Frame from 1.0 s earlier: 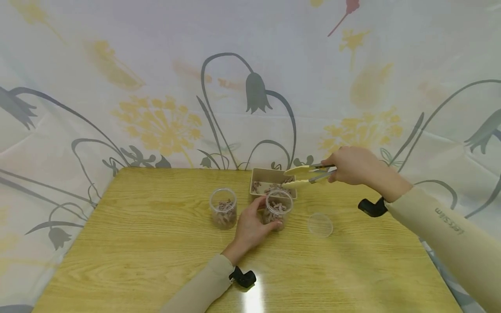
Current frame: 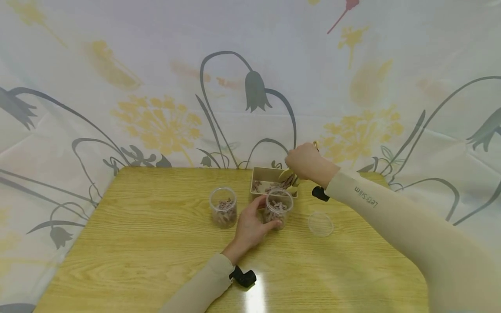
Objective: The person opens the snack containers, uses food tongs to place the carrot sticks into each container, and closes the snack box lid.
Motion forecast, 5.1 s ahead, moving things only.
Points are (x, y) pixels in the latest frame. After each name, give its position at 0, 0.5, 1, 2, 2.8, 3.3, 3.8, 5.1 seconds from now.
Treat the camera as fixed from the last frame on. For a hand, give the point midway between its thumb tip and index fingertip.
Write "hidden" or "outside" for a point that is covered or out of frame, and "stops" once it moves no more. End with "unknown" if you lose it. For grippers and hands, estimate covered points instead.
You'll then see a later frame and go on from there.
yellow-tipped metal food tongs: (292, 175) (292, 176) (295, 174) (307, 161) (315, 179) (316, 192) (328, 188) (355, 208)
right hand: (300, 167) (300, 169) (310, 174) (320, 163) (332, 183) (332, 194) (344, 192) (365, 215)

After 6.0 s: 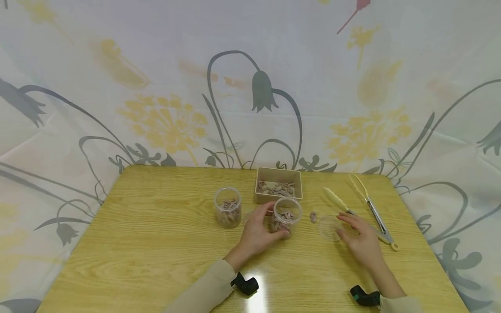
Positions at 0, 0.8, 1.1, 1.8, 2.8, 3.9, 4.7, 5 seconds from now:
clear plastic snack jar: (285, 217) (286, 217) (287, 218) (287, 219) (286, 226) (287, 232) stops
round clear plastic lid: (331, 229) (330, 232) (331, 232) (329, 226) (313, 216) (307, 226) (305, 224) (307, 222)
left hand: (285, 217) (286, 218) (288, 218) (288, 221) (292, 228) (292, 233) (295, 232) (296, 230)
right hand: (338, 223) (327, 230) (332, 231) (326, 223) (313, 215) (306, 228) (303, 220) (301, 215)

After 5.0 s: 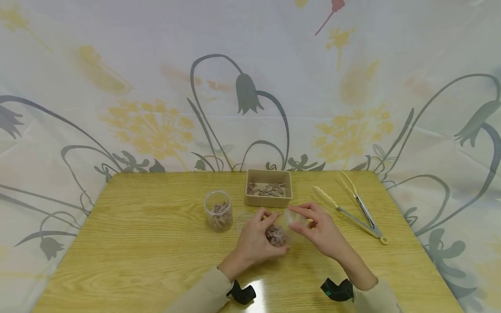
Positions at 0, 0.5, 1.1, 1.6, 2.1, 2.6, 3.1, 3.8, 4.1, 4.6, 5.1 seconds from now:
clear plastic snack jar: (279, 232) (279, 232) (280, 229) (279, 229) (279, 230) (282, 227) (291, 221) (296, 218) (296, 219) (300, 216) (300, 216)
round clear plastic lid: (294, 221) (294, 223) (296, 217) (294, 216) (293, 216) (293, 213) (297, 210) (302, 205) stops
left hand: (287, 229) (285, 230) (288, 227) (286, 227) (287, 227) (290, 225) (278, 219) (248, 232) (232, 236) (211, 221) (213, 213)
right hand: (290, 215) (293, 223) (292, 214) (290, 214) (289, 214) (288, 212) (289, 211) (299, 199) (293, 199) (271, 209) (254, 220)

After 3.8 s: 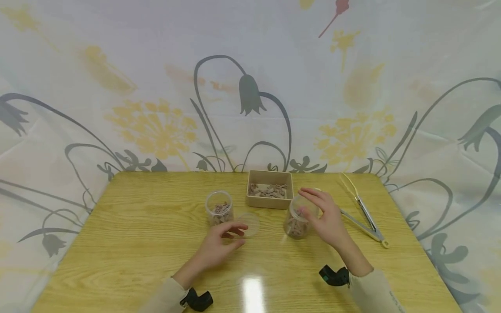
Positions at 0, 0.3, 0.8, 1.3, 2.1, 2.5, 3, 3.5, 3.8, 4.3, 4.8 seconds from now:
clear plastic snack jar: (220, 210) (220, 210) (220, 210) (219, 212) (219, 214) (217, 216) (220, 216) (219, 218) (223, 223) (229, 229) (231, 232)
round clear plastic lid: (248, 224) (248, 224) (248, 224) (248, 224) (246, 227) (244, 229) (252, 225) (255, 215) (253, 212) (246, 219) (247, 222)
left hand: (248, 233) (233, 236) (212, 221) (214, 213) (221, 215) (220, 217) (222, 218) (221, 220) (227, 224) (233, 229) (234, 232)
right hand: (300, 200) (295, 200) (272, 210) (255, 221) (250, 227) (247, 231) (255, 221) (256, 214) (255, 211) (247, 219) (246, 221)

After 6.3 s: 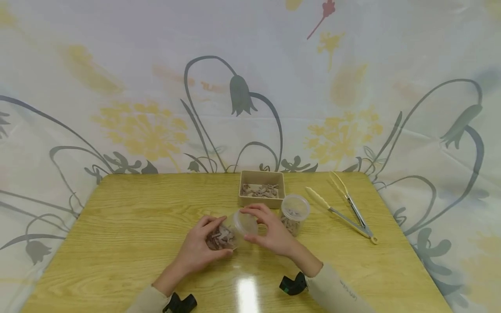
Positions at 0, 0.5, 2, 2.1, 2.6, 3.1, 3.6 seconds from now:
round clear plastic lid: (246, 223) (245, 217) (249, 217) (249, 218) (244, 213) (244, 214) (243, 220)
left hand: (232, 233) (232, 228) (239, 234) (241, 238) (240, 233) stops

